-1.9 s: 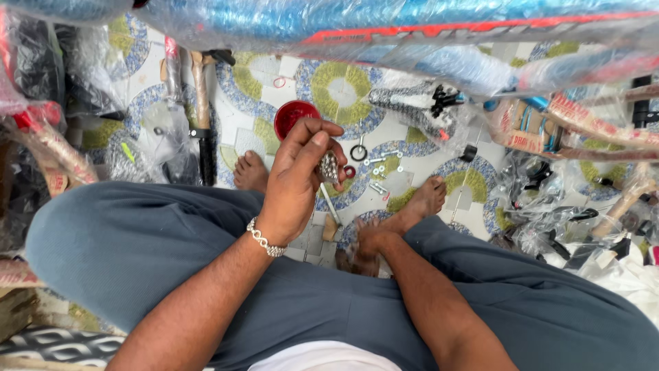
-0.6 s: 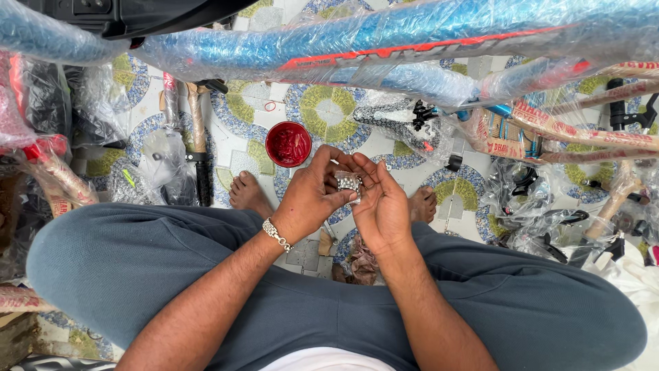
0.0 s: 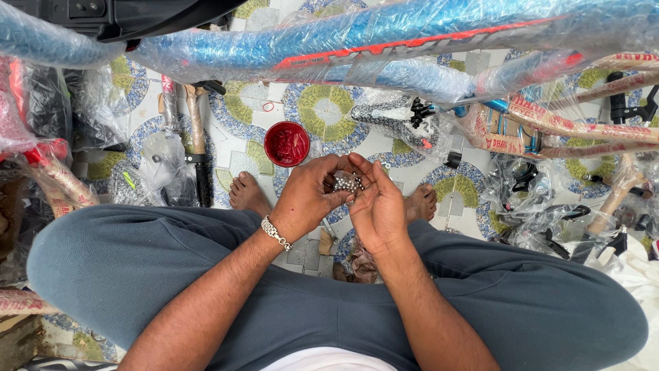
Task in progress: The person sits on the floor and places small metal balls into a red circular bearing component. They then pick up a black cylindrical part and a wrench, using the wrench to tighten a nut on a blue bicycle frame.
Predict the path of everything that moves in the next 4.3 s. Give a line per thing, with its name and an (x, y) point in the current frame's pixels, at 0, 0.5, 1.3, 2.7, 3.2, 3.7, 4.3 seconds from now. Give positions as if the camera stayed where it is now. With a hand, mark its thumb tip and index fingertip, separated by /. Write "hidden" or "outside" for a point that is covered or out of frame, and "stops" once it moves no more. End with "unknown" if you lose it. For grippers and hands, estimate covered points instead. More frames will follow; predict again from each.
bunch of small steel balls: (348, 183) (355, 185) (367, 177) (417, 188) (394, 188) (386, 189) (383, 185)
small clear plastic bag: (344, 180) (344, 179) (345, 172) hidden (313, 150) stops
left hand: (351, 197)/(347, 173) (350, 187)/(346, 169) (349, 185)/(347, 156) (333, 167)/(343, 145) (330, 216)/(336, 208) (342, 212)/(347, 208) (330, 204)/(340, 194)
right hand: (380, 161)/(353, 159) (377, 163)/(354, 161) (396, 160)/(369, 156) (436, 171)/(419, 172) (402, 174)/(394, 174) (390, 175)/(383, 175) (384, 170)/(377, 171)

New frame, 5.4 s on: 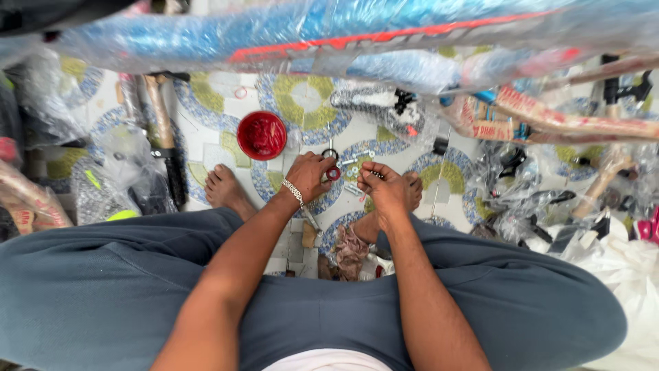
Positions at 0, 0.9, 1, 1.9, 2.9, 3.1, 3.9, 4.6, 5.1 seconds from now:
red greased bearing cup: (333, 174) (333, 199) (329, 198) (322, 192) (328, 199) (330, 199) (333, 201) stops
bunch of small steel balls: (377, 174) (361, 199) (357, 197) hidden (361, 196) (363, 198) (361, 199) (357, 203) (354, 205)
left hand: (330, 186)/(332, 165) (308, 201)/(323, 191) (305, 198)/(320, 194) (301, 189)/(315, 195) (315, 190)/(328, 198) (316, 191)/(331, 199) (320, 191)/(333, 202) stops
right hand: (366, 171)/(364, 166) (349, 200)/(345, 185) (343, 200)/(340, 185) (348, 196)/(339, 183) (353, 199)/(344, 187) (349, 199)/(342, 191) (338, 204)/(337, 193) (336, 207)/(333, 194) (334, 207)/(329, 194)

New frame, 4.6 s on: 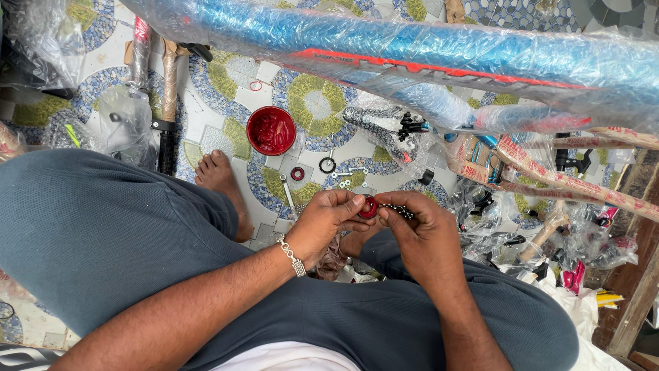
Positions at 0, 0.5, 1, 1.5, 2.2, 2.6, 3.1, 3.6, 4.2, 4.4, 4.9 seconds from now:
right hand: (382, 212)/(379, 200) (380, 212)/(377, 199) (378, 211)/(373, 201) (375, 213)/(371, 202) (374, 216)/(371, 203) (375, 218)/(371, 205) (377, 219)/(372, 206) (391, 212)/(383, 206) (369, 231)/(367, 202) (369, 231)/(366, 201) (375, 230)/(373, 201)

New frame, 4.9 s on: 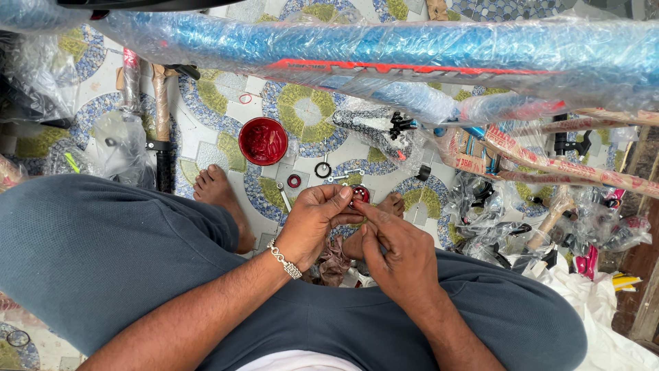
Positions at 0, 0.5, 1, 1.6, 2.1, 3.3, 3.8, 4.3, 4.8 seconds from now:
right hand: (366, 229)/(360, 200) (373, 227)/(366, 202) (375, 227)/(368, 196) (370, 232)/(363, 199) (381, 232)/(371, 201) (388, 229)/(383, 201) (391, 228)/(389, 198) (363, 224)/(348, 228) (367, 219)/(356, 212)

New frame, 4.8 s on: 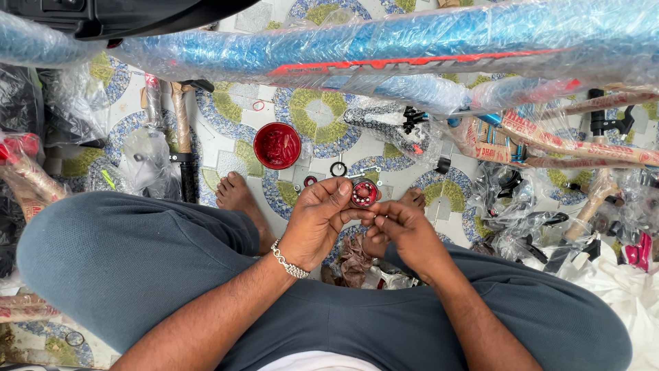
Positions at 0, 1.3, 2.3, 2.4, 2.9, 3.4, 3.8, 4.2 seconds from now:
left hand: (344, 184)/(357, 194) (344, 182)/(358, 194) (350, 187)/(363, 198) (351, 188)/(364, 198) (353, 190)/(369, 201) (355, 190)/(370, 201) (347, 188)/(359, 198) (342, 185)/(356, 193)
right hand: (378, 218)/(366, 211) (413, 195)/(400, 189) (390, 201)/(387, 206) (380, 204)/(381, 205) (370, 210)/(379, 204) (368, 211)/(378, 203) (448, 178)/(433, 191) (375, 220)/(364, 223)

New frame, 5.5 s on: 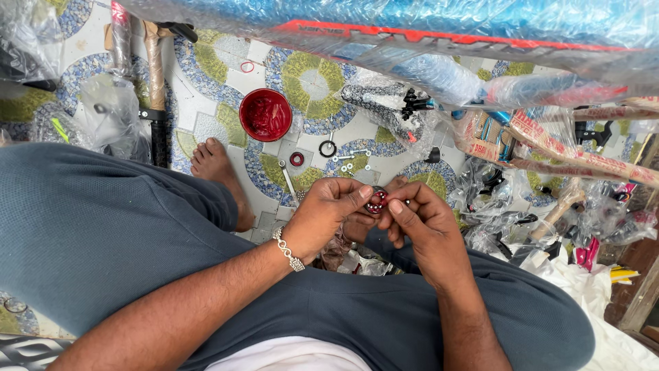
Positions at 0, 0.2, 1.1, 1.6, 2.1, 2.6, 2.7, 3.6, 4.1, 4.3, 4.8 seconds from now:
red greased bearing cup: (376, 201) (375, 201) (377, 204) (376, 205) (377, 202) (378, 192) (378, 191) (346, 164) (322, 182) stops
left hand: (368, 188)/(377, 199) (368, 188)/(377, 198) (371, 193)/(377, 200) (370, 194)/(376, 203) (367, 189)/(375, 199) (368, 181)/(373, 187) (368, 179)/(375, 182) (344, 152)/(348, 153) (326, 177)/(321, 159) (325, 183)/(322, 160) (321, 167)/(318, 149)
right hand: (397, 202)/(389, 202) (398, 201)/(390, 202) (383, 207)/(390, 197) (386, 208)/(390, 198) (396, 208)/(392, 197) (394, 212)/(393, 192) (394, 209)/(393, 195) (478, 209)/(468, 198) (467, 205)/(457, 195) (457, 203)/(446, 194) (437, 198)/(429, 191)

